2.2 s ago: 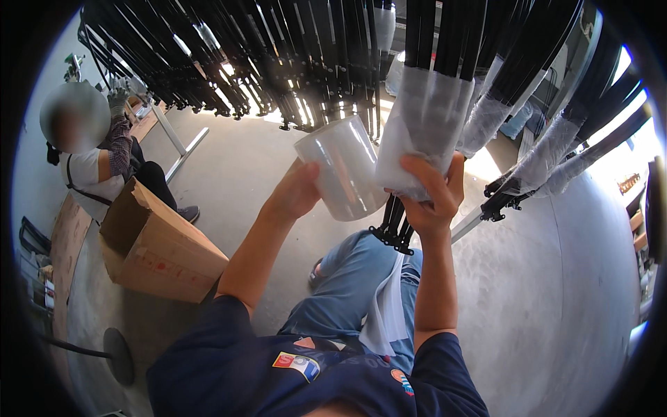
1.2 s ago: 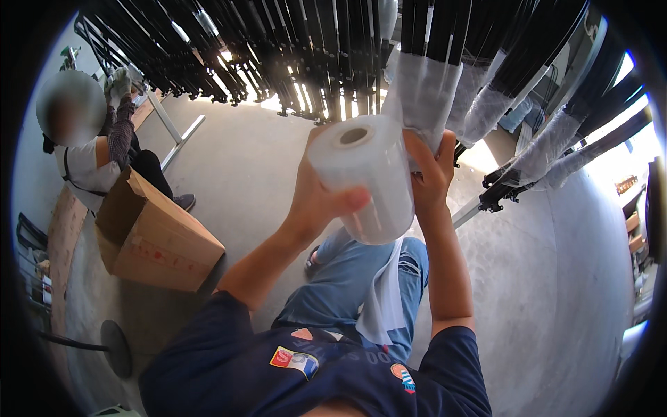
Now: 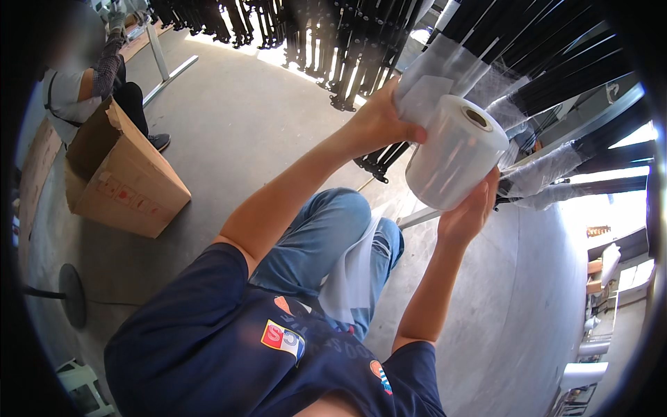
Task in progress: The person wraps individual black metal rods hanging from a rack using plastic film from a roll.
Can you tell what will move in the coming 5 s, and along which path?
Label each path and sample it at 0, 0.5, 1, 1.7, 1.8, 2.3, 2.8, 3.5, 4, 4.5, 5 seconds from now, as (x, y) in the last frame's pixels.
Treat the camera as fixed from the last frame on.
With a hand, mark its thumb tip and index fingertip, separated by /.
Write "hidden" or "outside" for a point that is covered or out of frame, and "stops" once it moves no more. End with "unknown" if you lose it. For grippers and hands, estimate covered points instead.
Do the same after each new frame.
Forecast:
roll of clear plastic film: (454, 152) (481, 169) (468, 156) (461, 123) (463, 122) (434, 95) (410, 75) (391, 94) (386, 109) (443, 146) (499, 142)
bundle of black metal rods: (436, 81) (449, 97) (435, 98) (427, 93) (427, 93) (430, 92) (447, 103) (474, 112) (484, 118) (491, 80) (499, 60)
left hand: (433, 143)/(417, 88) (431, 153)/(437, 117) (417, 167)/(429, 113) (411, 163)/(416, 92) (410, 164)/(416, 91) (397, 144)/(413, 84) (411, 95)/(391, 65) (393, 98)/(382, 72) (360, 75)/(386, 84) (417, 171)/(432, 105) (518, 172)/(462, 93)
right hand: (483, 176)/(484, 150) (451, 181)/(519, 164) (463, 165)/(496, 146) (454, 122)/(468, 93) (456, 120)/(464, 90) (471, 105)/(453, 75) (454, 95)/(432, 75) (442, 128)/(465, 118) (457, 133)/(479, 119) (438, 124)/(464, 121) (442, 115)/(462, 106)

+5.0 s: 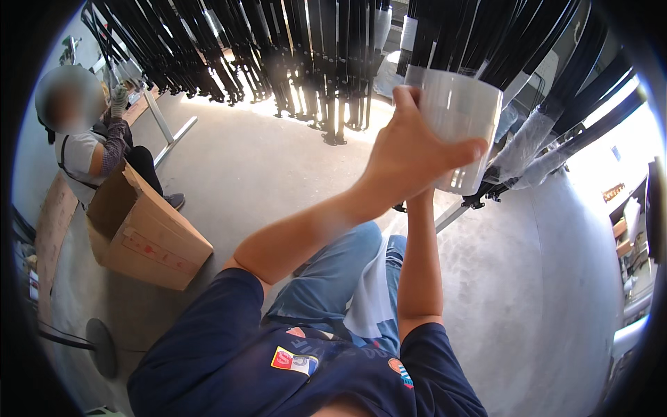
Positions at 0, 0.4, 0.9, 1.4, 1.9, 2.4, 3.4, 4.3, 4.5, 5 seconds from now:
roll of clear plastic film: (456, 130) (473, 125) (465, 145) (444, 129) (411, 106) (376, 86) (348, 98) (465, 91) (474, 79) (478, 87)
bundle of black metal rods: (438, 60) (420, 75) (414, 51) (392, 95) (409, 109) (425, 113) (435, 116) (393, 109) stops
left hand: (477, 149)/(417, 101) (491, 170)/(440, 92) (458, 126)/(434, 79) (411, 107)/(406, 97) (385, 80)/(403, 86) (385, 100)/(370, 77) (348, 93)/(353, 96) (514, 88)/(423, 41) (509, 91)/(424, 36) (488, 107)/(450, 50)
right hand: (407, 125)/(425, 112) (459, 163)/(456, 135) (478, 176)/(459, 142) (449, 143)/(460, 128) (449, 114)/(422, 92) (436, 109)/(417, 89) (421, 113)/(426, 94) (415, 99)/(420, 83) (451, 127)/(447, 101) (482, 136)/(465, 101)

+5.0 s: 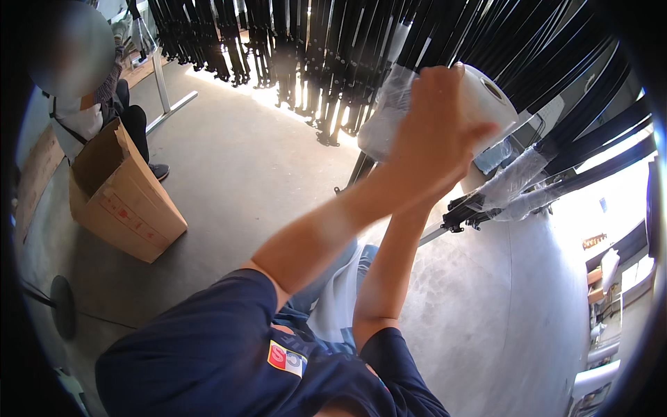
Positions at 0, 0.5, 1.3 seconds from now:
roll of clear plastic film: (479, 113) (459, 93) (400, 50)
bundle of black metal rods: (388, 115) (402, 117) (417, 130)
left hand: (486, 134)/(460, 72) (414, 77)/(411, 75) (414, 68)/(380, 42)
right hand: (474, 160)/(463, 124) (478, 107)/(458, 88) (448, 88)/(448, 85)

